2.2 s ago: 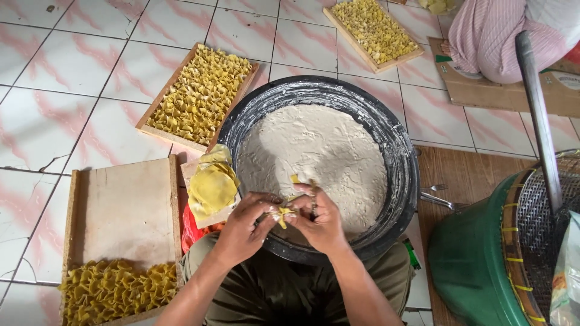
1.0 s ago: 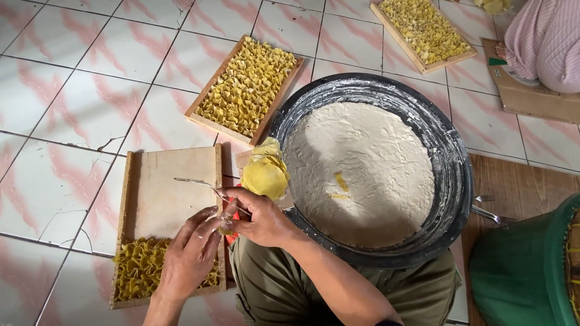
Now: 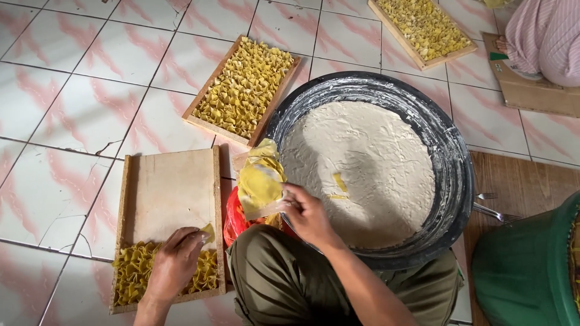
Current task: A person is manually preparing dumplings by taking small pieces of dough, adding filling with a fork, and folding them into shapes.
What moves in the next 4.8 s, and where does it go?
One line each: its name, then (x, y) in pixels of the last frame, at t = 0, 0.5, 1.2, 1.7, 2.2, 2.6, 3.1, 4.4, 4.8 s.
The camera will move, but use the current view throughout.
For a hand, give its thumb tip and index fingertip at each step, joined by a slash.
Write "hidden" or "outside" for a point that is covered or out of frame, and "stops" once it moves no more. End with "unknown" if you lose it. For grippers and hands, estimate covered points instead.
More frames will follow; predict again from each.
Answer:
metal fork: (269, 207) (322, 183) (324, 177) (322, 179) (323, 178) (316, 185) stops
yellow dumpling: (208, 235) (131, 221) (188, 249) hidden hidden hidden hidden hidden hidden
left hand: (200, 244)/(207, 234) (126, 225)/(127, 224) (186, 243)/(186, 247) (176, 255)/(176, 254) (278, 187)/(272, 183) (271, 187)/(271, 188) (269, 189)/(268, 190) (259, 187)/(256, 187) (262, 187)/(260, 187)
right hand: (283, 204)/(281, 186) (325, 200)/(327, 183) (325, 195)/(329, 181) (325, 197)/(326, 183) (325, 198)/(326, 182) (323, 203)/(324, 185) (322, 203)/(323, 186) (321, 203)/(321, 188) (317, 200)/(317, 187)

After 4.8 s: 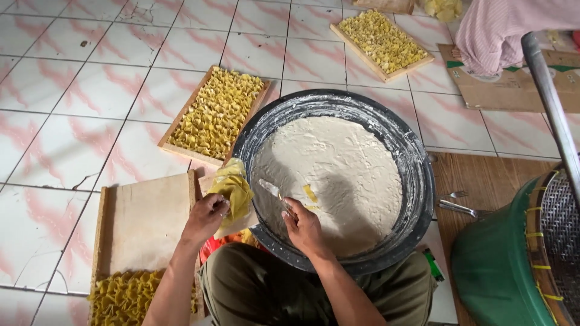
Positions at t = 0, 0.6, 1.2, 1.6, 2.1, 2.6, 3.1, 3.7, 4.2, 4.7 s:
metal fork: (278, 196) (241, 206) (238, 210) (244, 191) (251, 195) (313, 230) (313, 231) (312, 233) (312, 205) (347, 211)
yellow dumpling wrapper: hidden hidden hidden (216, 197) (187, 204) (214, 218) (248, 210) (250, 208) (297, 195) (294, 198)
left hand: (229, 204)/(228, 204) (223, 205)/(227, 209) (225, 205)/(230, 209) (214, 200)/(220, 203) (162, 202)/(180, 196) (204, 207)/(210, 203) (236, 197)/(242, 194) (237, 199)/(244, 196) (275, 189)/(287, 189) (277, 183)/(283, 186)
right hand: (283, 212)/(282, 199) (234, 213)/(237, 207) (237, 212)/(239, 209) (236, 208)/(237, 207) (243, 209)/(248, 205) (326, 233)/(320, 231) (326, 243)/(319, 240) (331, 238)/(325, 233) (324, 228)/(324, 214) (355, 229)/(354, 224)

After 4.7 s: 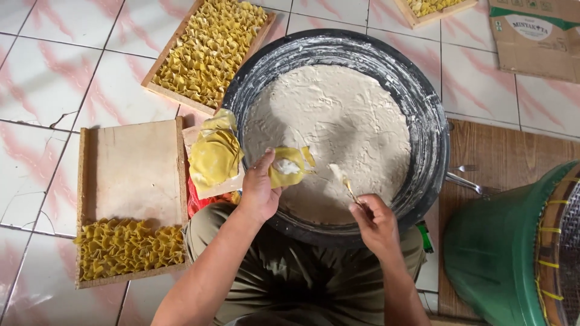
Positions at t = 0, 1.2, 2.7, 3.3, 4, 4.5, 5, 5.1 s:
metal fork: (348, 186) (364, 182) (298, 164) (307, 165) (316, 166) stops
yellow dumpling wrapper: (290, 167) (315, 193) (289, 203) (168, 193) (161, 227) hidden hidden hidden
left hand: (271, 149)/(279, 152) (305, 204)/(304, 191) (279, 200)/(293, 197) (147, 194)/(170, 196) (158, 218)/(161, 224) (153, 232)/(156, 229) (139, 202)/(146, 192) (145, 196)/(148, 184)
right hand: (354, 206)/(354, 200) (333, 196)/(336, 188) (298, 198)/(305, 165) (302, 192)/(312, 170) (307, 188)/(314, 172) stops

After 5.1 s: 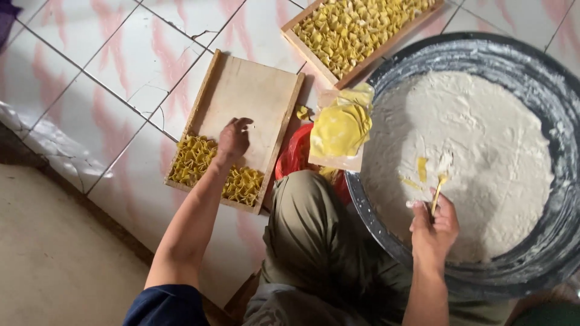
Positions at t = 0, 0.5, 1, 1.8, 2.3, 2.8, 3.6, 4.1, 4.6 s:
metal fork: (440, 184) (443, 182) (433, 182) (428, 181) (423, 179) (418, 179) (411, 181) stops
yellow dumpling: (303, 113) hidden hidden (262, 119) (237, 161) hidden hidden hidden hidden
left hand: (246, 133)/(253, 123) (312, 110)/(311, 111) (318, 107)/(313, 110) (267, 124)/(264, 124) (237, 157)/(240, 167) (237, 159)/(232, 169) (334, 150)/(332, 146) (322, 111)/(318, 110) (338, 102)/(341, 96)
right hand: (419, 203)/(432, 189) (424, 198)/(433, 187) (417, 199)/(426, 189) (414, 198)/(423, 193) (411, 196)/(418, 187) (408, 198)/(417, 188) (405, 200)/(410, 192) stops

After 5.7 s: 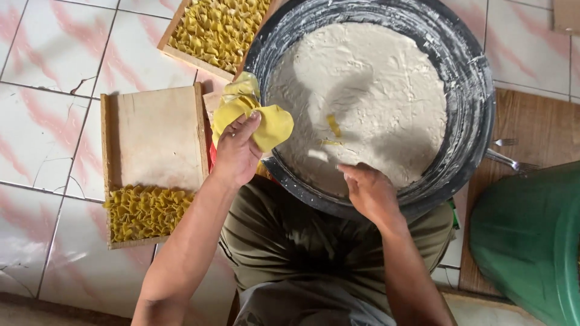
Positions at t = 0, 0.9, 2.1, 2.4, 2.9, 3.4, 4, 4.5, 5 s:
metal fork: (330, 161) hidden (356, 169) (368, 139) (336, 175) (346, 141) (375, 149) (368, 156) (341, 146)
yellow dumpling wrapper: (271, 127) (272, 125) (316, 130) (318, 136) (291, 134) (308, 148) (322, 148) (323, 156) (308, 161)
left hand: (254, 115)/(262, 112) (257, 110)/(264, 106) (290, 121)/(300, 121) (299, 118)/(309, 119) (273, 119)/(285, 118) (294, 131)/(304, 132) (312, 160)/(313, 147) (316, 159)/(316, 153) (302, 164)/(303, 155)
right hand: (350, 174)/(338, 164) (343, 192)/(336, 192) (375, 181)/(365, 174) (372, 162)/(367, 149) (348, 181)/(340, 177) (329, 151)/(330, 143) (339, 155)/(341, 145) (332, 158)/(338, 140) (312, 163)/(326, 145)

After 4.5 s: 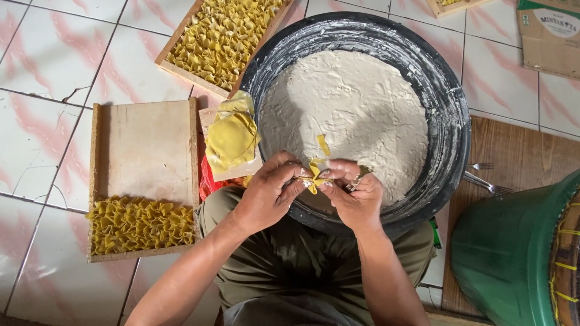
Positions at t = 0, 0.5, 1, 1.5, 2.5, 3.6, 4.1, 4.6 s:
metal fork: (355, 179) (330, 169) (303, 156) (288, 140) (285, 145) (283, 146) (256, 120) (265, 117)
yellow dumpling wrapper: (314, 178) (299, 183) (288, 184) hidden hidden hidden hidden hidden
yellow dumpling wrapper: hidden hidden hidden hidden hidden hidden (230, 133) (183, 126)
left hand: (307, 180)/(306, 175) (294, 185)/(295, 176) (274, 190)/(289, 191) (211, 175)/(213, 178) (176, 207)/(176, 207) (233, 141)/(236, 141) (228, 145)/(231, 141) (164, 125)/(173, 122)
right hand: (322, 180)/(327, 163) (303, 184)/(316, 168) (294, 187)/(304, 153) (281, 168)/(284, 143) (278, 166)/(281, 150) (278, 163)/(278, 150) (242, 138)/(249, 126) (252, 142)/(257, 129)

